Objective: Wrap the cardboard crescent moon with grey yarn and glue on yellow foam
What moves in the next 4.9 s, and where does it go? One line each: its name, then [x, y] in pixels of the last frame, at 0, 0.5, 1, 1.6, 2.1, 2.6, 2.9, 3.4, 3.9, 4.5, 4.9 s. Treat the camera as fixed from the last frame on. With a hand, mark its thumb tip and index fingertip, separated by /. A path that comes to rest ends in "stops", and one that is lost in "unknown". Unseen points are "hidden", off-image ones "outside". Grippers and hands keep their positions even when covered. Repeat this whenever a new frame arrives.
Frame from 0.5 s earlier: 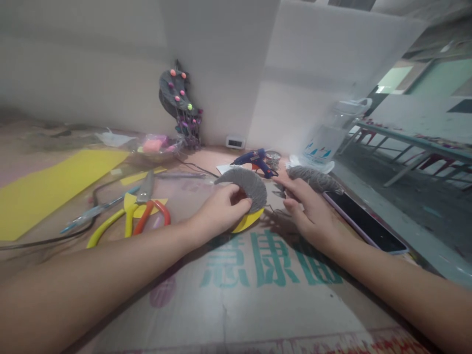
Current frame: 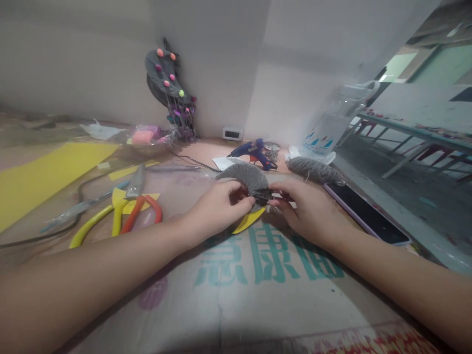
yellow crescent moon wrapped in grey yarn: [254, 177] [255, 176] [254, 178] [254, 178] [240, 164] [243, 162] [252, 170] [253, 171] [247, 166] [253, 177] [247, 182]
pink thread snips: [274, 196] [273, 196] [274, 197] [274, 197] [286, 211] [255, 242] stops
left hand: [254, 199]/[250, 206] [254, 200]/[251, 206] [254, 199]/[250, 206] [255, 200]/[250, 207] [240, 177]/[238, 186] [241, 173]/[235, 186] [251, 184]/[243, 195] [251, 185]/[242, 199] [244, 179]/[236, 192] [257, 183]/[252, 197] [256, 180]/[254, 194]
right hand: [273, 198]/[263, 190] [272, 198]/[265, 194] [272, 198]/[267, 194] [273, 197]/[267, 195] [277, 218]/[272, 206] [273, 195]/[268, 182] [269, 195]/[262, 192] [277, 188]/[267, 188] [274, 198]/[270, 192] [267, 203]/[272, 210] [271, 204]/[270, 207]

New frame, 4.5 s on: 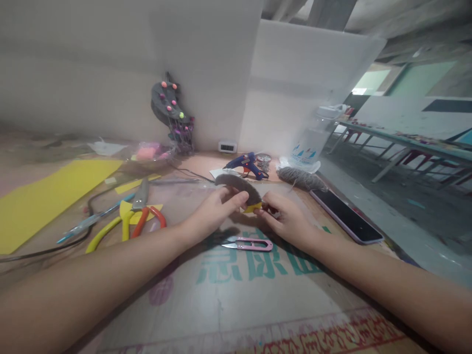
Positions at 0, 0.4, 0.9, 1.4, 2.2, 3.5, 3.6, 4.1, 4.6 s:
yellow crescent moon wrapped in grey yarn: [245, 187] [240, 192] [236, 187] [238, 189] [239, 188] [226, 175] stops
blue hot glue gun: [246, 162] [246, 162] [246, 162] [246, 162] [246, 162] [289, 177] [290, 185] [281, 199] [278, 200]
left hand: [248, 192]/[245, 204] [246, 190]/[246, 202] [240, 185]/[237, 191] [240, 188]/[239, 194] [238, 190]/[239, 198] [227, 177]/[226, 180] [227, 177]/[226, 179] [227, 180]/[227, 178] [229, 181]/[228, 179]
right hand: [258, 209]/[263, 216] [261, 210]/[260, 213] [270, 187]/[268, 192] [263, 194]/[269, 205] [276, 179]/[276, 175] [277, 188]/[275, 187] [276, 197]/[274, 199] [271, 207]/[273, 207] [270, 207]/[273, 206]

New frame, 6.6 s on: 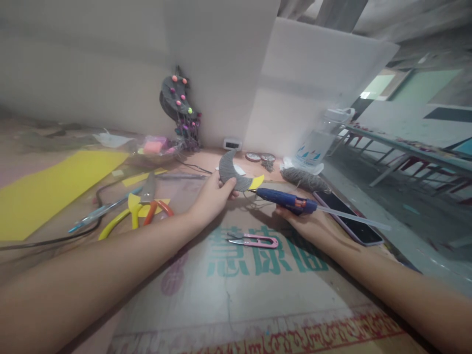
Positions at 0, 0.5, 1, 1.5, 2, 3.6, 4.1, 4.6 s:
yellow crescent moon wrapped in grey yarn: [234, 175] [234, 175] [234, 176] [234, 175] [234, 174] [236, 175] [234, 174] [244, 183]
blue hot glue gun: [286, 201] [288, 203] [287, 202] [290, 197] [290, 197] [292, 193] [289, 202] [311, 170]
left hand: [236, 179]/[235, 178] [236, 179]/[236, 177] [236, 179]/[237, 178] [236, 179]/[236, 179] [236, 180]/[236, 178] [238, 181]/[238, 177] [236, 179]/[236, 176] [245, 186]/[245, 184]
right hand: [277, 206]/[280, 208] [277, 210]/[280, 212] [277, 207]/[280, 210] [278, 204]/[281, 203] [278, 203]/[280, 202] [282, 199]/[282, 197] [280, 207]/[284, 210] [306, 172]/[293, 182]

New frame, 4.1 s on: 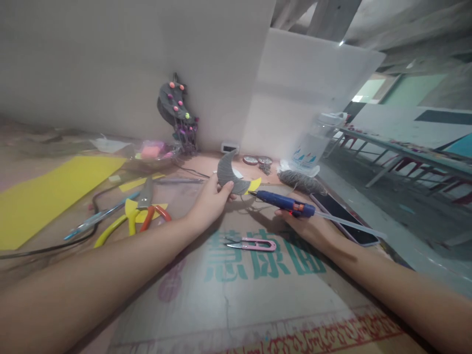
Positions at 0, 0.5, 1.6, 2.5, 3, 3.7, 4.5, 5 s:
yellow crescent moon wrapped in grey yarn: [231, 178] [241, 186] [240, 187] [241, 181] [246, 188] [249, 187] [249, 197] [250, 199]
blue hot glue gun: [285, 205] [306, 173] [254, 166] stops
left hand: [233, 183]/[233, 180] [242, 189]/[242, 187] [235, 183]/[237, 184] [236, 183]/[238, 182] [251, 207]/[246, 195] [253, 210]/[244, 199] [241, 194]/[245, 192] [242, 194]/[246, 196]
right hand: [277, 210]/[281, 213] [301, 175]/[289, 185] [263, 197]/[256, 196] [253, 220]/[246, 200] [268, 204]/[264, 212] [274, 198]/[265, 198] [272, 198]/[272, 204] [269, 196]/[266, 198]

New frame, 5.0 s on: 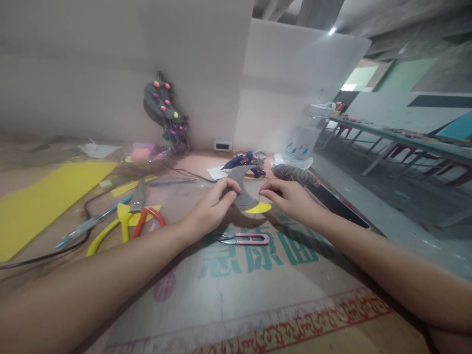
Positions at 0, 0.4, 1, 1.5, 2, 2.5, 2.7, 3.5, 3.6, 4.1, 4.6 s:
pink thread snips: [246, 238] [246, 238] [246, 238] [238, 237] [274, 198] [263, 198] stops
left hand: [234, 191]/[238, 192] [233, 183]/[234, 188] [248, 205]/[245, 193] [239, 194]/[241, 190] [239, 194]/[239, 192] [239, 198]/[243, 195] [241, 199]/[244, 196] [241, 201]/[246, 197] [241, 200]/[245, 197] [235, 196]/[243, 190] [235, 196]/[243, 190]
right hand: [262, 191]/[259, 193] [259, 207]/[258, 201] [263, 203]/[260, 207] [244, 256]/[244, 237] [271, 208]/[257, 192] [263, 204]/[255, 191] [262, 204]/[255, 192] [263, 204]/[254, 198] [265, 203]/[254, 191] stops

